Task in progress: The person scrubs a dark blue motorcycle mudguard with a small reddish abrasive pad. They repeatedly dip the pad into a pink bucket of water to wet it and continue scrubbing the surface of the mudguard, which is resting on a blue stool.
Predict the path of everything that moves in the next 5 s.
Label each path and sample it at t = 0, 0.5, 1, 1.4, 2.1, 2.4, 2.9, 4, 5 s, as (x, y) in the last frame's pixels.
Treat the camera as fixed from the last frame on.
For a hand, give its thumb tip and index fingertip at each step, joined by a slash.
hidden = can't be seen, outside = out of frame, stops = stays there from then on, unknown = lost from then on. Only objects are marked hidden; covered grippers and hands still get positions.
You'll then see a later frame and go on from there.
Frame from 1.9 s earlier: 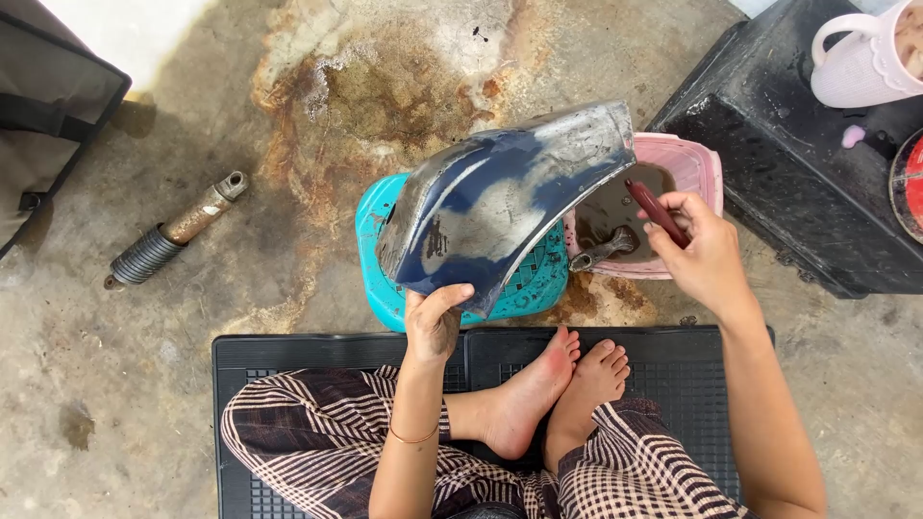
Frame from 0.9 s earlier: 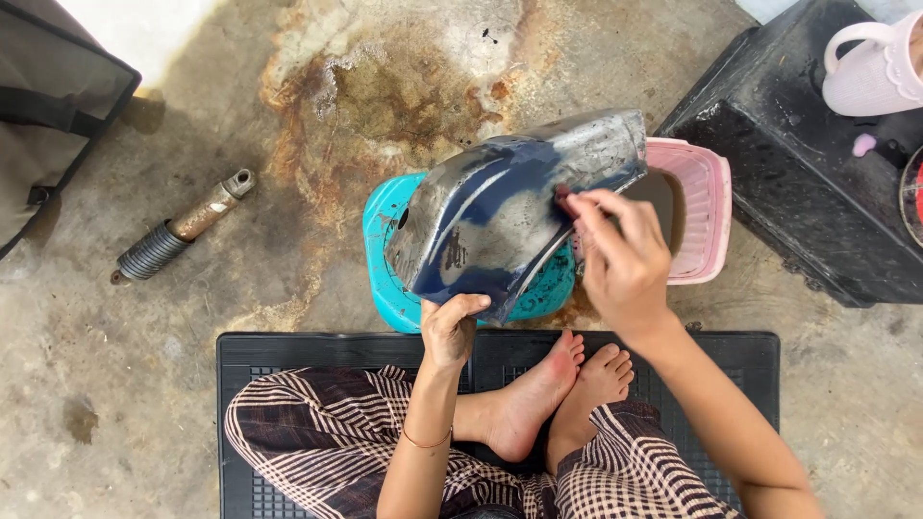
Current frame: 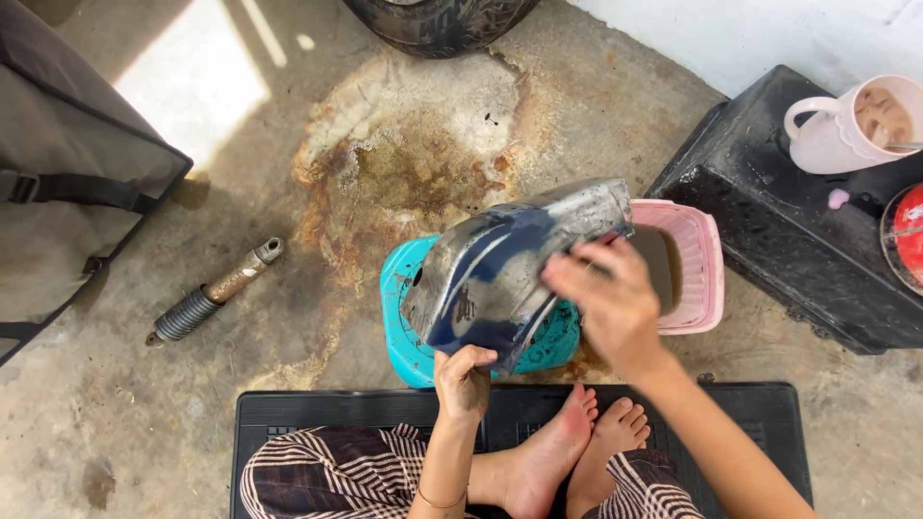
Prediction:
small reddish abrasive pad: (565, 270) (543, 304) (566, 276) (539, 311) (564, 258) (570, 256) (562, 274) (539, 317) (558, 279)
left hand: (486, 369)/(476, 342) (483, 361)/(467, 328) (485, 364)/(477, 337) (485, 365)/(476, 332) (481, 371)/(473, 335) (490, 372)/(477, 362) (490, 372)/(478, 380) (492, 382)/(489, 340) (490, 377)/(474, 385)
right hand: (569, 272)/(546, 270) (533, 341)/(506, 329) (558, 299)/(536, 296) (539, 310)/(516, 311) (570, 264)/(548, 260) (580, 265)/(555, 253) (568, 283)/(542, 280) (533, 332)/(496, 334) (561, 283)/(540, 285)

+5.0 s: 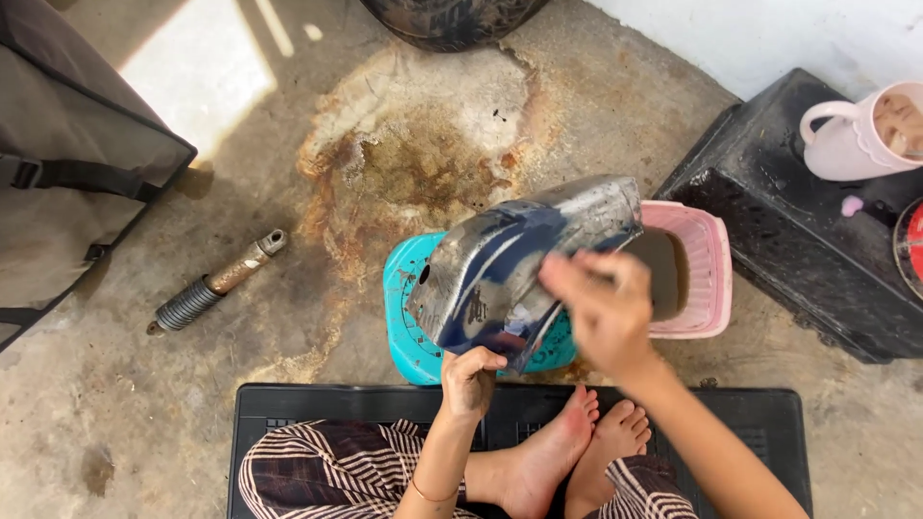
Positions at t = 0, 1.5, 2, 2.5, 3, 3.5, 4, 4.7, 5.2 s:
small reddish abrasive pad: (568, 265) (560, 282) (569, 279) (588, 246) (558, 295) (564, 270) (586, 265) (584, 276) (592, 256)
left hand: (499, 366)/(483, 374) (502, 374)/(501, 348) (501, 363)/(500, 367) (498, 371)/(497, 342) (499, 367)/(499, 340) (499, 364)/(496, 335) (500, 375)/(495, 337) (501, 364)/(499, 355) (502, 360)/(507, 348)
right hand: (572, 270)/(550, 271) (564, 286)/(538, 290) (565, 296)/(545, 285) (592, 255)/(567, 245) (554, 308)/(524, 309) (564, 281)/(537, 279) (588, 270)/(571, 269) (566, 297)/(549, 303) (596, 255)/(585, 258)

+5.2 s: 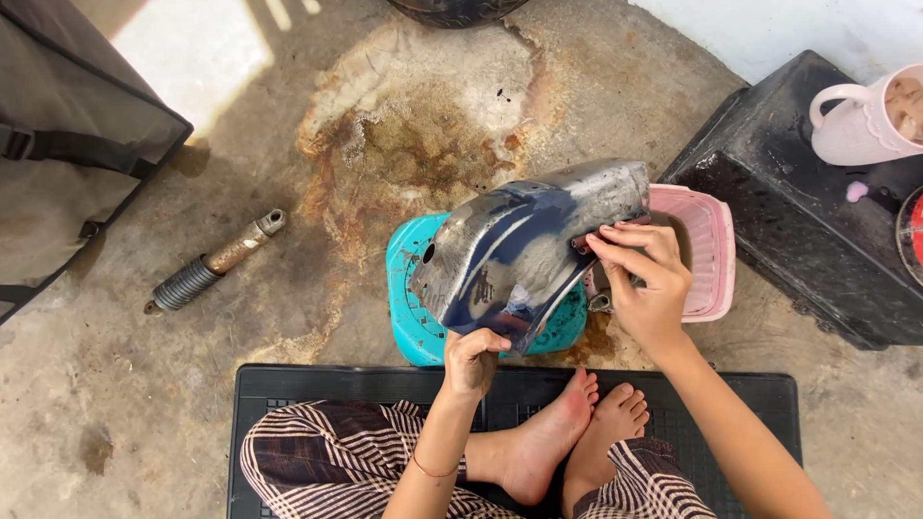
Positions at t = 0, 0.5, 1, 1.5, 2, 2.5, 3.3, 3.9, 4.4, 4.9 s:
dark blue motorcycle mudguard: (529, 249) (531, 247) (532, 248) (524, 242) (525, 248) (524, 240) (521, 247) (525, 257) (527, 193) (517, 196)
small reddish abrasive pad: (597, 241) (583, 263) (578, 265) (601, 215) (563, 272) (597, 220) (576, 266) (575, 287) (565, 287) (494, 390)
left hand: (502, 345)/(508, 333) (496, 352)/(495, 325) (502, 351)/(502, 298) (486, 350)/(485, 311) (489, 358)/(488, 316) (487, 356)/(486, 315) (478, 357)/(478, 311) (490, 369)/(487, 302) (494, 259)/(444, 261) (473, 274)/(464, 244)
right hand: (601, 240)/(590, 243) (567, 277)/(555, 281) (560, 278)/(545, 280) (606, 217)/(595, 214) (560, 286)/(542, 288) (601, 223)/(589, 215) (556, 279)/(547, 279) (559, 304)/(545, 304) (573, 287)/(564, 281) (493, 390)/(470, 404)

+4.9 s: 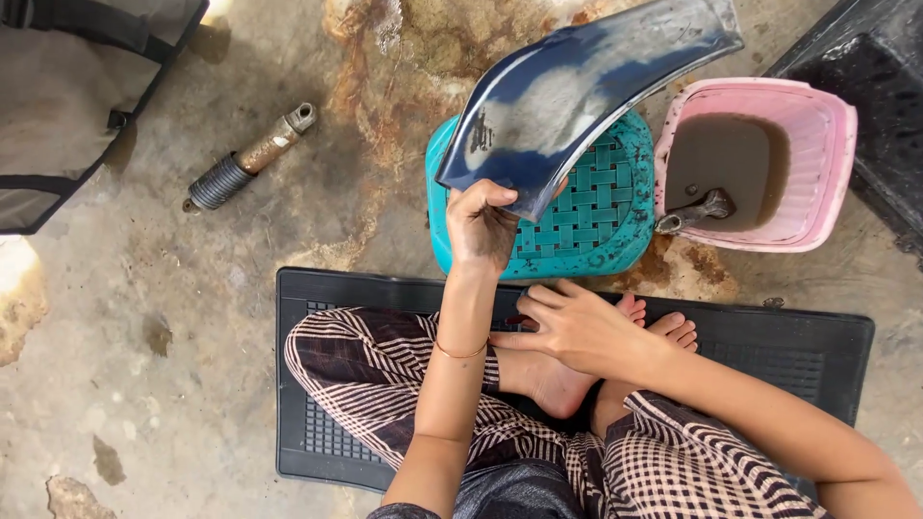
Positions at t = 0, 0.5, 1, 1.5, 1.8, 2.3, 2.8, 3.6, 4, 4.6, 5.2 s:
dark blue motorcycle mudguard: (570, 97) (570, 102) (583, 110) (591, 125) (589, 130) (578, 133) (577, 143) (576, 153) (574, 147) (571, 147) (585, 155)
small reddish abrasive pad: (526, 323) (528, 322) (632, 219) (638, 148) (640, 145) (608, 188) (651, 132) (606, 213) (657, 114) (632, 155) (605, 198)
left hand: (509, 196)/(500, 158) (515, 198)/(492, 212) (531, 219)/(535, 224) (544, 240)/(551, 243) (541, 248)/(547, 243) (528, 255)/(528, 219) (535, 259)/(540, 246) (537, 280)/(538, 250) (531, 270)/(532, 232) (537, 276)/(536, 250) (546, 278)/(549, 239)
right hand: (525, 322)/(500, 335) (535, 325)/(499, 334) (652, 234)/(631, 212) (638, 154)/(615, 154) (635, 156)/(614, 154) (609, 201)/(577, 205) (657, 124)/(644, 123) (593, 217)/(575, 222) (663, 118)/(648, 116) (629, 157)/(621, 157) (598, 202)/(585, 203)

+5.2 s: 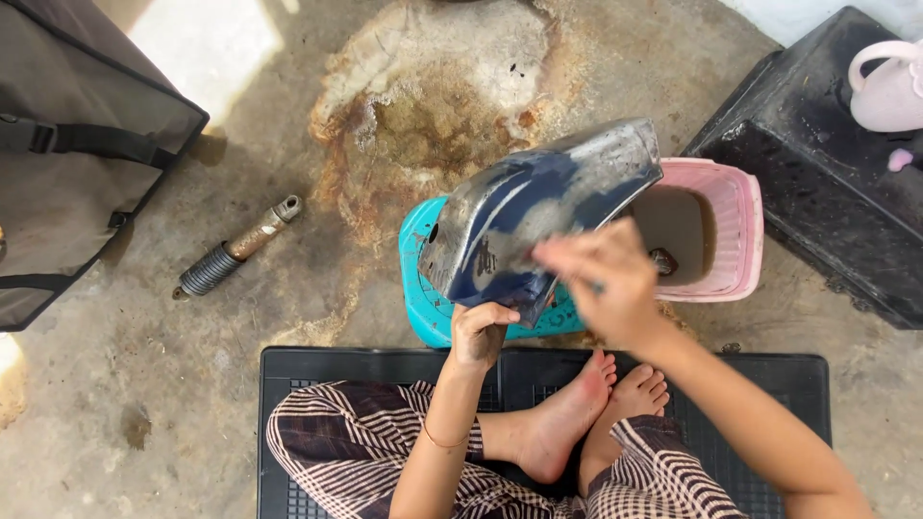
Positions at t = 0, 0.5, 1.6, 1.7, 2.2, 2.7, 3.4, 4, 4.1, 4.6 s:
small reddish abrasive pad: (555, 252) (586, 207) (552, 246) (590, 181) (540, 257) (577, 212) (582, 189) (540, 259) (568, 214) (526, 271)
left hand: (516, 325)/(516, 290) (531, 320)/(527, 287) (523, 317)/(520, 297) (529, 314)/(523, 288) (527, 318)/(522, 296) (534, 317)/(535, 277) (514, 319)/(510, 247) (523, 322)/(521, 296) (536, 318)/(535, 287) (513, 328)/(512, 304)
right hand: (550, 256)/(539, 257) (583, 210)/(574, 209) (551, 250)/(542, 249) (596, 186)/(585, 181) (541, 266)/(533, 259) (576, 214)/(569, 211) (587, 194)/(578, 193) (538, 265)/(531, 269) (573, 217)/(564, 215) (527, 273)/(518, 275)

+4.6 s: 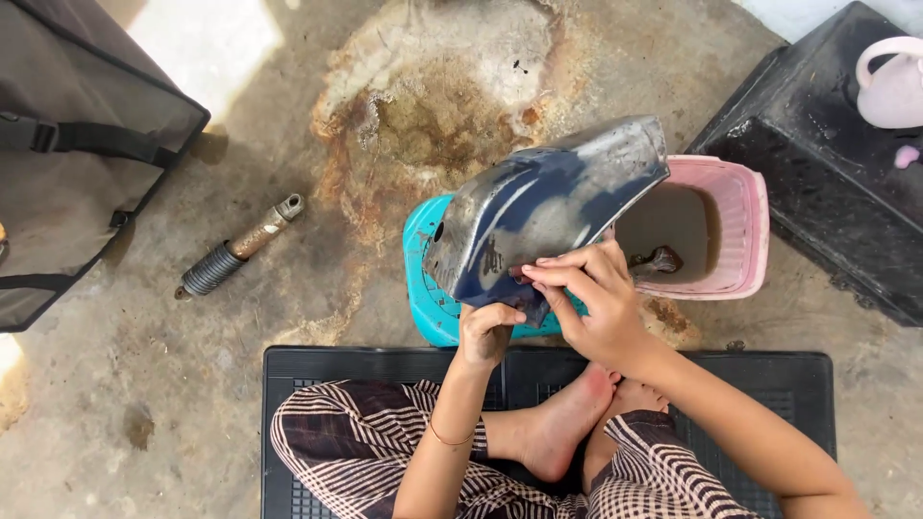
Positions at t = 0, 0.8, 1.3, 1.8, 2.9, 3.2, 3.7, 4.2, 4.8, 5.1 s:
small reddish abrasive pad: (534, 272) (601, 181) (572, 236) (597, 190) (568, 249) (580, 236) (612, 202) (594, 245) (589, 241) (579, 246)
left hand: (518, 329)/(517, 306) (516, 319)/(515, 233) (544, 313)/(540, 251) (518, 321)/(517, 234) (530, 309)/(527, 270) (520, 310)/(514, 270) (533, 306)/(516, 243) (528, 309)/(519, 269) (515, 309)/(518, 293) (506, 311)/(506, 282)
right hand: (535, 275)/(526, 276) (603, 181)/(595, 182) (570, 241)/(561, 240) (601, 189)/(588, 190) (564, 250)/(549, 256) (572, 240)/(556, 251) (601, 211)/(587, 218) (568, 268)/(560, 276) (578, 256)/(568, 264) (558, 274)/(550, 282)

